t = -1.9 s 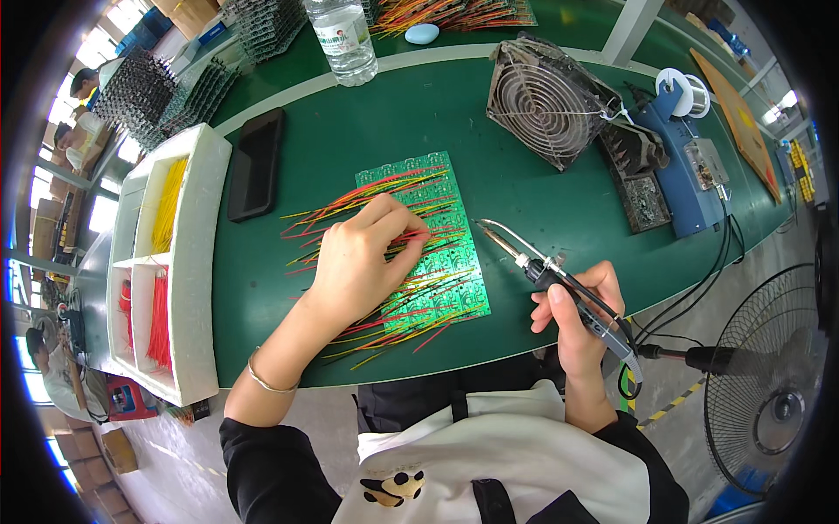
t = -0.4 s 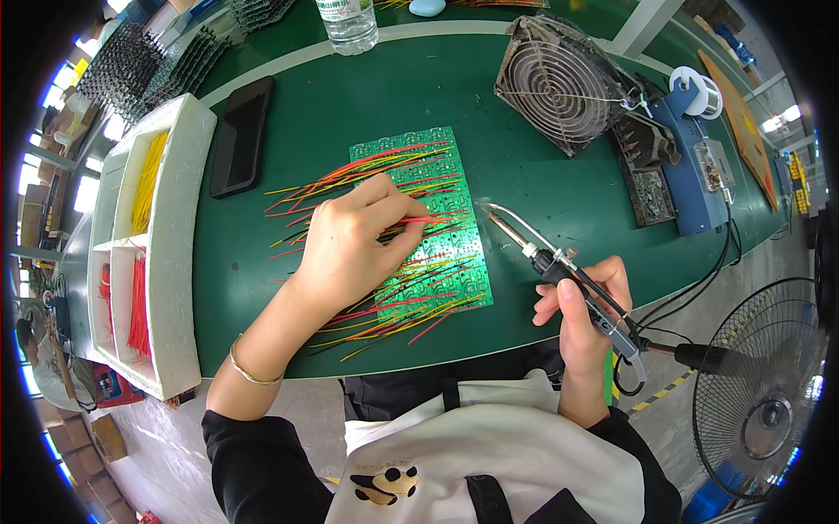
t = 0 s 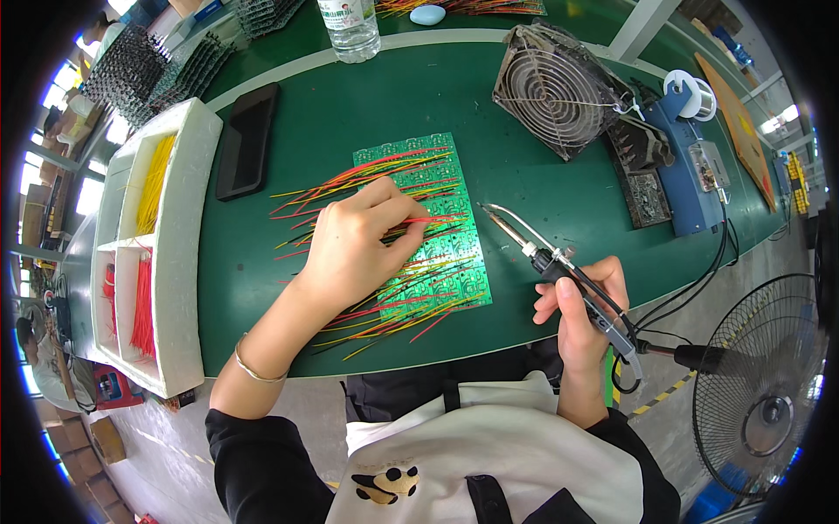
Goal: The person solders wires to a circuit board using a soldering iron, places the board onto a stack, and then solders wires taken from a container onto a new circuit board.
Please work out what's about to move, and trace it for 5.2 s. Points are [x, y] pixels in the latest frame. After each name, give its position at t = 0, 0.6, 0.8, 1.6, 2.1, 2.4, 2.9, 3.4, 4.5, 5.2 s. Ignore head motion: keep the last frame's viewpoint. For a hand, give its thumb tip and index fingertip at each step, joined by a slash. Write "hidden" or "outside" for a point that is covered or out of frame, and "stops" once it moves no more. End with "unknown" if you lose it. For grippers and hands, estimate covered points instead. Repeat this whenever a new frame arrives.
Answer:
green circuit board with red and yellow wires: [426, 225] [426, 225] [426, 225] [426, 225] [426, 225] [421, 222] [407, 195] stops
right hand: [563, 280]/[575, 279] [553, 282]/[568, 281] [552, 283]/[567, 281] [555, 282]/[570, 283] [558, 278]/[570, 277] [569, 272]/[579, 278] [569, 278]/[579, 275] [559, 278]/[571, 275] [540, 279]/[555, 275] [549, 280]/[562, 276]

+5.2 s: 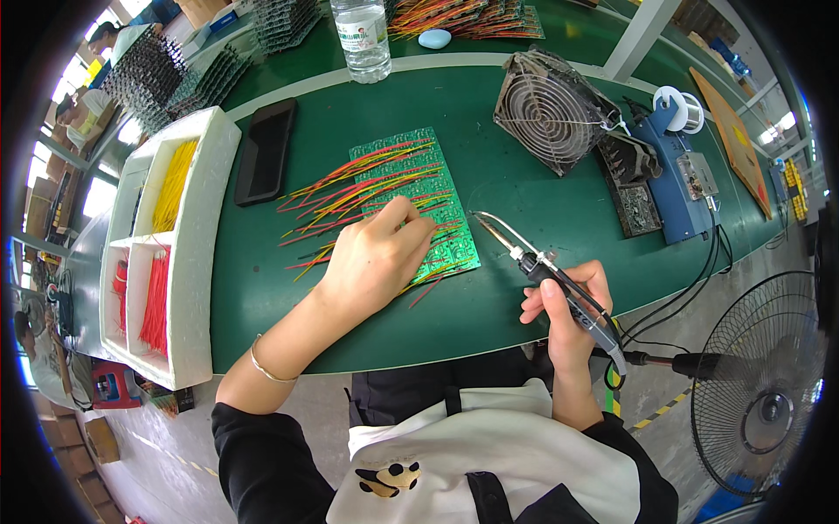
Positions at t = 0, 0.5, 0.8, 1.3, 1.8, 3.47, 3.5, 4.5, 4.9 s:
soldering iron with solder feed tube: [547, 275] [553, 275] [550, 274] [548, 278] [544, 281] [565, 281] [569, 278] [606, 274] [629, 290]
green circuit board with red and yellow wires: [414, 207] [414, 207] [412, 203] [407, 189] [407, 189] [407, 195] [407, 192] [368, 18] outside
left hand: [422, 237]/[428, 229] [434, 254]/[442, 249] [433, 251]/[432, 249] [433, 243]/[433, 240] [430, 241]/[431, 239] [434, 245]/[435, 228] [436, 246]/[435, 228] outside outside
right hand: [543, 283]/[556, 281] [557, 283]/[567, 281] [554, 282]/[565, 280] [549, 286]/[561, 283] [542, 292]/[557, 288] [570, 285]/[577, 289] [575, 284]/[582, 289] [609, 283]/[611, 283] [636, 301]/[632, 301]

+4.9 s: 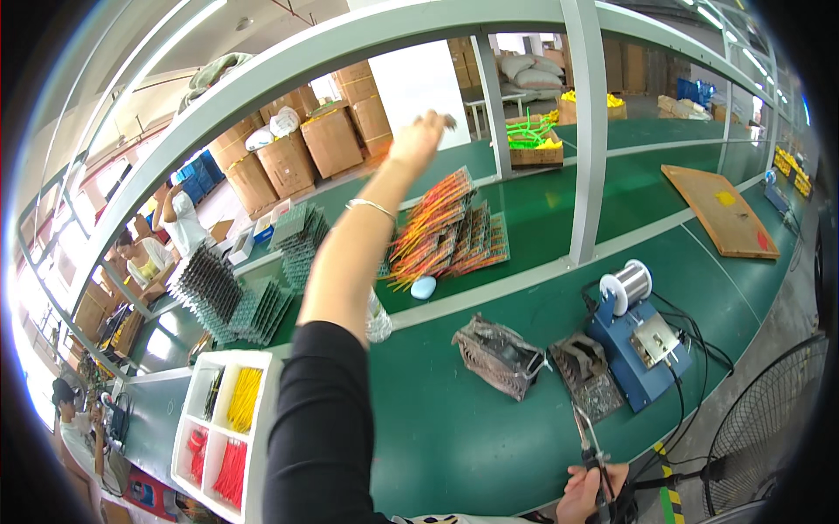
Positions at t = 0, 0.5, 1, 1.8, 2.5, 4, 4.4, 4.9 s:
soldering iron with solder feed tube: [594, 462] [590, 464] [591, 474] [589, 458] [594, 452] [552, 444] [546, 450] [532, 457]
green circuit board with red and yellow wires: [439, 127] [452, 188] [443, 201] stops
bare green circuit board: [364, 219] [364, 219] [377, 218] [383, 245] [419, 455] [434, 452] stops
bunch of short red wires: hidden hidden hidden hidden [188, 464] [194, 442] [160, 427] [328, 454]
left hand: [429, 139]/[436, 130] [457, 186]/[445, 178] [387, 234]/[358, 218] [387, 295]/[333, 239] [474, 476]/[406, 449] [186, 444]/[183, 439] [160, 430]/[158, 423] [323, 455]/[319, 447]
right hand: [597, 471]/[602, 468] [593, 476]/[602, 471] [597, 486]/[590, 481] [593, 467]/[597, 463] [592, 450]/[590, 456] [556, 444]/[555, 448] [549, 449]/[551, 452] [536, 462]/[545, 458]

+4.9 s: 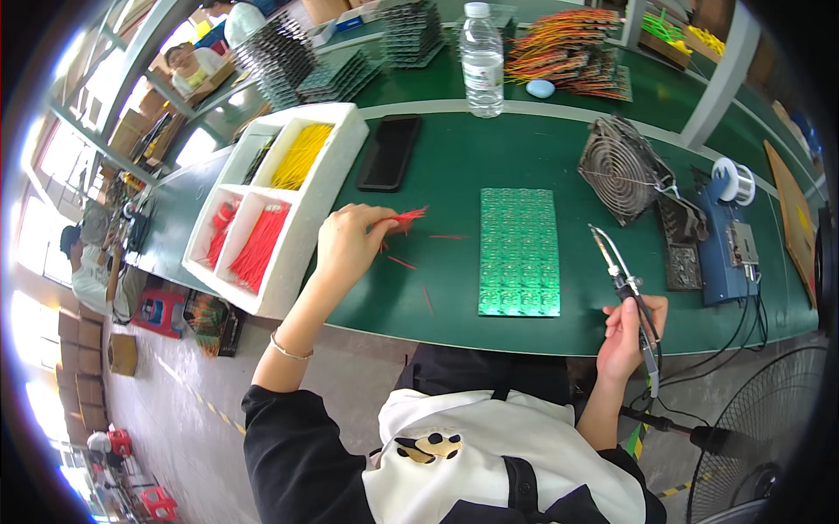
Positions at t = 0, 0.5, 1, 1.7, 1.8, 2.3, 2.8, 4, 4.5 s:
soldering iron with solder feed tube: [628, 293] [628, 294] [626, 296] [621, 298] [622, 300] [621, 295] [604, 291] [576, 295] [575, 297]
bare green circuit board: [519, 252] [519, 252] [519, 252] [519, 252] [519, 252] [519, 252] [549, 288] stops
left hand: [392, 223]/[390, 214] [386, 224]/[390, 217] [451, 324]/[454, 302] [406, 230]/[398, 218] [400, 231]/[393, 224] [453, 210]/[459, 201] [506, 261]/[514, 253] [504, 243]/[510, 237] [507, 241]/[511, 236]
right hand: [632, 300]/[638, 301] [631, 297]/[637, 300] [628, 298]/[636, 303] [623, 304]/[633, 306] [622, 305]/[632, 306] [622, 302]/[631, 304] [600, 297]/[617, 289] [576, 298]/[587, 299] [573, 299]/[586, 301]

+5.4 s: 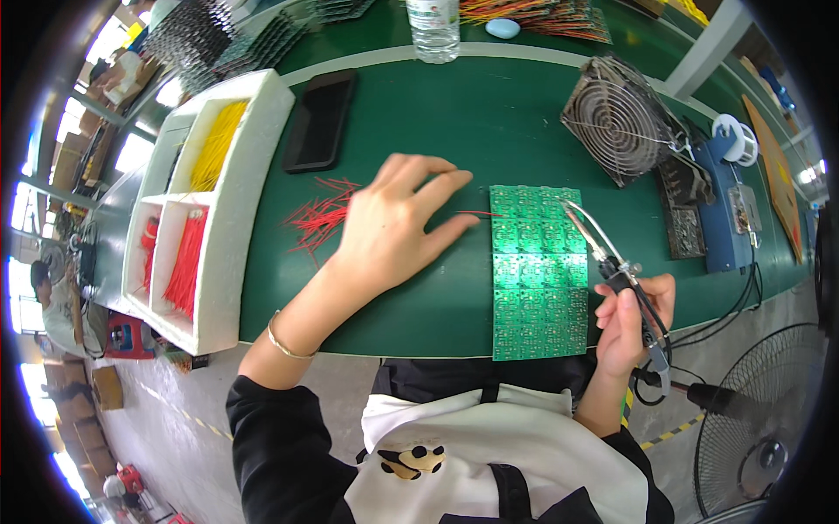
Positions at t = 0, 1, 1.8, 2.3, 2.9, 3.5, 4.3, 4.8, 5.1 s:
soldering iron with solder feed tube: [620, 282] [616, 283] [593, 283] [589, 285] [591, 285] [589, 285] [633, 281] [610, 290] [606, 289]
left hand: [456, 213]/[457, 187] [444, 218]/[450, 211] [490, 224]/[508, 211] [490, 227]/[509, 214] [488, 226]/[509, 214] [488, 226]/[508, 211] [486, 225]/[510, 210] [518, 232]/[532, 224] [517, 231]/[532, 223]
right hand: [627, 290]/[635, 285] [614, 287]/[626, 286] [591, 286]/[604, 285] [590, 289]/[601, 290] [591, 289]/[604, 291] [591, 290]/[603, 293] [638, 287]/[643, 287] [613, 295]/[624, 294] [608, 296]/[619, 295]

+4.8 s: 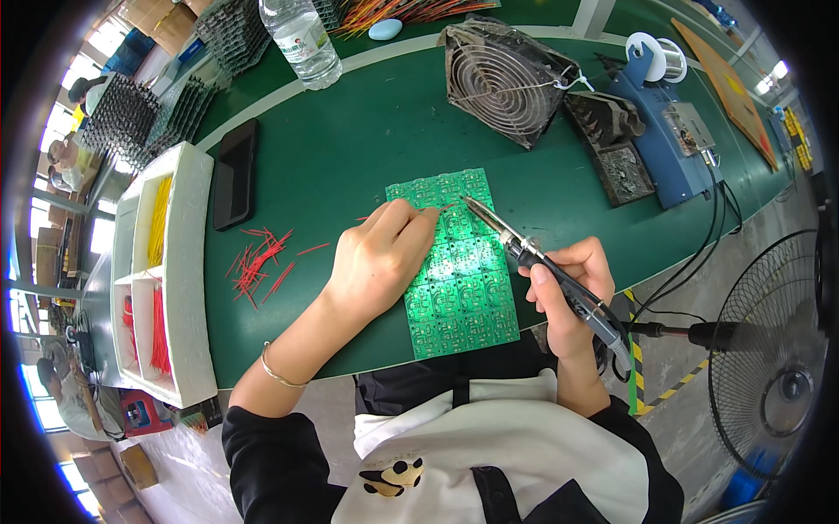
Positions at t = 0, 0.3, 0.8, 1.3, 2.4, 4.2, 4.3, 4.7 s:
soldering iron with solder feed tube: [535, 262] [530, 262] [528, 262] [534, 261] [567, 253] [546, 271] [546, 272] [576, 256]
right hand: [538, 267]/[554, 263] [533, 269]/[549, 264] [531, 270]/[548, 267] [537, 269]/[551, 268] [567, 262]/[583, 257] [546, 275]/[562, 275] [546, 275]/[562, 274] [583, 263]/[592, 262]

